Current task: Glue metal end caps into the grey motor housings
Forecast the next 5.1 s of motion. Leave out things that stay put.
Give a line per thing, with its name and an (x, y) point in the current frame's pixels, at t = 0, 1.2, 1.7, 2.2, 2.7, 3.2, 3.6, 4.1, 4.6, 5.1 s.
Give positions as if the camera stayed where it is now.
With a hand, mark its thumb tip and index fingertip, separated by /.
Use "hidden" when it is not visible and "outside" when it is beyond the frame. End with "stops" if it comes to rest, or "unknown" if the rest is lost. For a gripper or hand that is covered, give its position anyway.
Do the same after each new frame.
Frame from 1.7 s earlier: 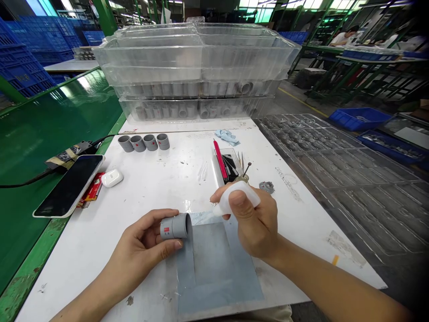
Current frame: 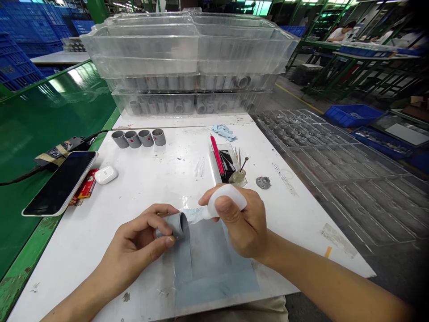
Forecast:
white glue bottle: (226, 200) (220, 198) (268, 186) (258, 164) (254, 156) stops
round metal end cap: (263, 182) (263, 182) (263, 182) (263, 182) (282, 183) (294, 198) (288, 202) hidden (194, 237) (189, 240)
left hand: (174, 233)/(169, 234) (178, 236)/(173, 215) (176, 232)/(174, 216) (177, 233)/(175, 216) (177, 235)/(175, 219) (178, 235)/(175, 219) (175, 232)/(178, 217) (178, 243)/(179, 221) stops
right hand: (218, 197)/(210, 219) (209, 193)/(210, 216) (251, 178)/(233, 172) unknown

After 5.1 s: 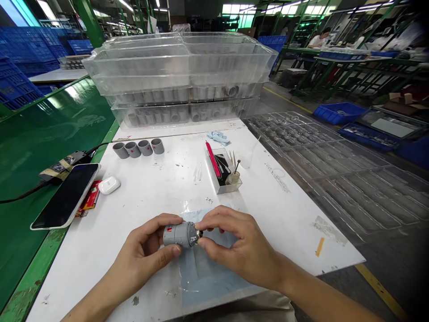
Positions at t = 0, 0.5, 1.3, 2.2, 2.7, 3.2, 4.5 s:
grey motor housing: (178, 235) (179, 236) (196, 240) (197, 236) (196, 235) (206, 253) (207, 256)
round metal end cap: (192, 234) (192, 236) (198, 241) (196, 238) (196, 237) hidden hidden
thin dark metal rod tool: (237, 167) (237, 167) (237, 167) (223, 220) (222, 218) (248, 164) (239, 244)
left hand: (182, 241)/(182, 221) (183, 243)/(185, 224) (199, 248)/(198, 219) (201, 247)/(198, 226) (199, 246)/(195, 224) (203, 259)/(210, 241) (203, 262)/(215, 243)
right hand: (203, 241)/(195, 228) (201, 238)/(196, 230) (233, 211)/(229, 220) (217, 223)/(211, 222) (220, 218)/(214, 217) (252, 160)/(251, 165) (247, 237)/(243, 235)

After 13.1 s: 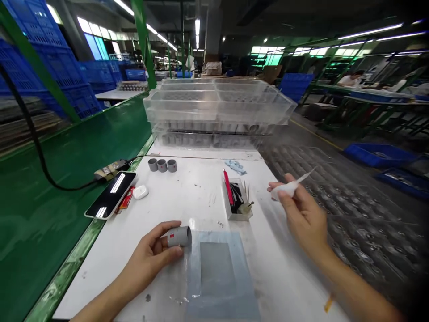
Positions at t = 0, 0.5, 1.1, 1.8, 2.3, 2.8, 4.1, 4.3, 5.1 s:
grey motor housing: (179, 237) (181, 245) (181, 245) (182, 247) (180, 248) (182, 249) (182, 254) stops
white glue bottle: (286, 190) (254, 225) (230, 236) (225, 235) (228, 230) (231, 231) (217, 230) stops
left hand: (185, 244)/(182, 225) (185, 250)/(186, 233) (186, 253)/(183, 232) (186, 251)/(187, 237) (187, 257)/(183, 237) (190, 258)/(183, 237) (187, 261)/(185, 241) (187, 264)/(184, 245) (185, 265)/(182, 249)
right hand: (277, 194)/(277, 179) (233, 222)/(228, 216) (222, 236)/(210, 235) (213, 234)/(207, 243) (218, 228)/(216, 245) (220, 229)/(221, 251) (209, 229)/(207, 246) (213, 227)/(208, 243) (212, 226)/(207, 241)

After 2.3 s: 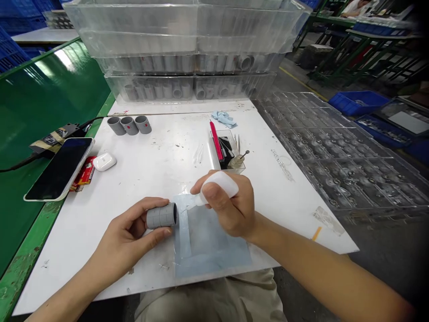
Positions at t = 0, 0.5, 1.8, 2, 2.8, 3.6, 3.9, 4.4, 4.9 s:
white glue bottle: (218, 187) (221, 188) (204, 190) (207, 189) (208, 189) (209, 187) (210, 186) (213, 184) (223, 184)
left hand: (170, 224)/(165, 203) (173, 224)/(164, 203) (170, 228)/(167, 208) (170, 231)/(165, 211) (169, 232)/(163, 217) (168, 229)/(165, 210) (168, 230)/(166, 209) (168, 229)/(167, 210) (166, 222)/(162, 204)
right hand: (201, 187)/(203, 207) (205, 187)/(210, 213) (191, 190)/(192, 209) (195, 186)/(192, 206) (194, 185)/(192, 204) (196, 180)/(189, 201) (197, 179)/(191, 198) (200, 178)/(192, 195) (214, 177)/(200, 194)

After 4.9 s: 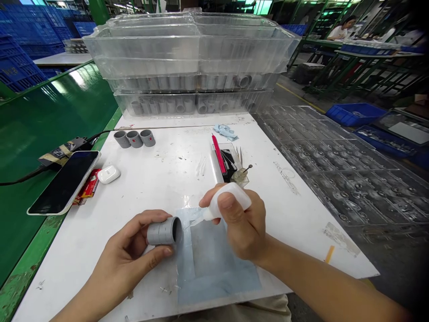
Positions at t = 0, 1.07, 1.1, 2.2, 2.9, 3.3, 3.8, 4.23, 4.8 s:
grey motor housing: (164, 232) (166, 236) (166, 236) (168, 234) (168, 235) (168, 236) (162, 237) (164, 240) (164, 240)
white glue bottle: (228, 200) (214, 202) (214, 202) (218, 199) (213, 201) (211, 204) (215, 202) (211, 205) (206, 205)
left hand: (169, 240)/(164, 219) (170, 244)/(161, 238) (170, 245)/(161, 238) (170, 243)/(167, 235) (170, 245)/(167, 238) (170, 244)/(169, 224) (168, 245)/(158, 236) (167, 250)/(158, 255) (167, 249)/(157, 253)
right hand: (220, 195)/(205, 210) (200, 195)/(193, 211) (200, 195)/(193, 211) (207, 192)/(199, 209) (201, 196)/(195, 212) (199, 197)/(192, 218) (203, 196)/(194, 215) (197, 200)/(198, 224) (193, 201)/(188, 219)

